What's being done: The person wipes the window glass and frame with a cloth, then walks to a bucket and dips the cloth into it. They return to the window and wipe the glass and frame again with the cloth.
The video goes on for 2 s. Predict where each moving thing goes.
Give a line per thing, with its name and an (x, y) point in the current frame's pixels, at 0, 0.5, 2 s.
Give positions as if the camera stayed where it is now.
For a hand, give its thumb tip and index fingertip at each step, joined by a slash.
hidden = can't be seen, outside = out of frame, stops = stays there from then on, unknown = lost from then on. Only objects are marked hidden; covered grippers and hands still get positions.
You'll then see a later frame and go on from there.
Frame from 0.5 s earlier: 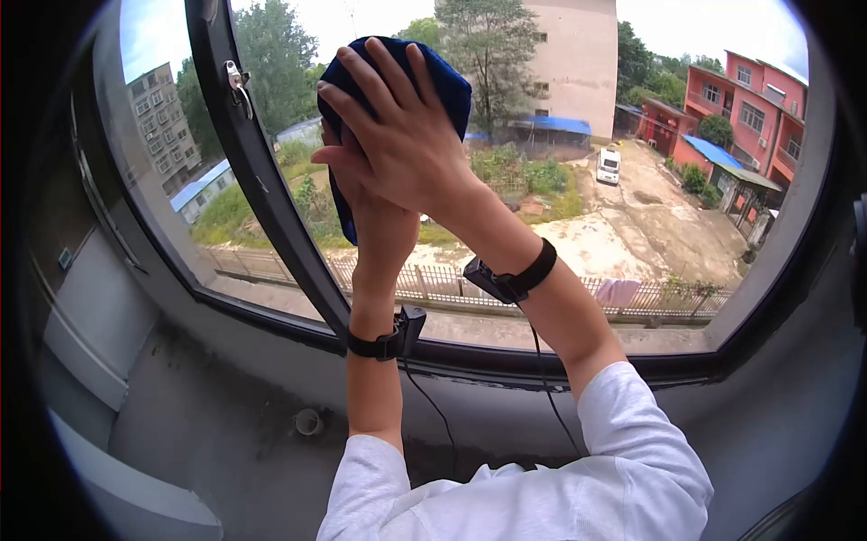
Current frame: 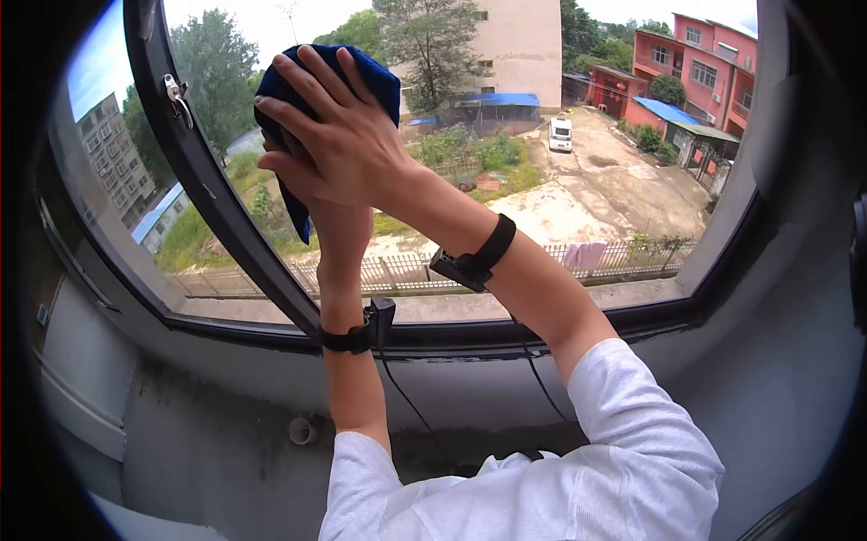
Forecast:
blue cloth: (329, 108) (748, 125) (529, 310)
left hand: (364, 127)/(311, 91) (751, 160)/(772, 126) (533, 340)/(534, 321)
right hand: (263, 167)/(263, 105) (773, 129)/(783, 107) (535, 326)/(543, 292)

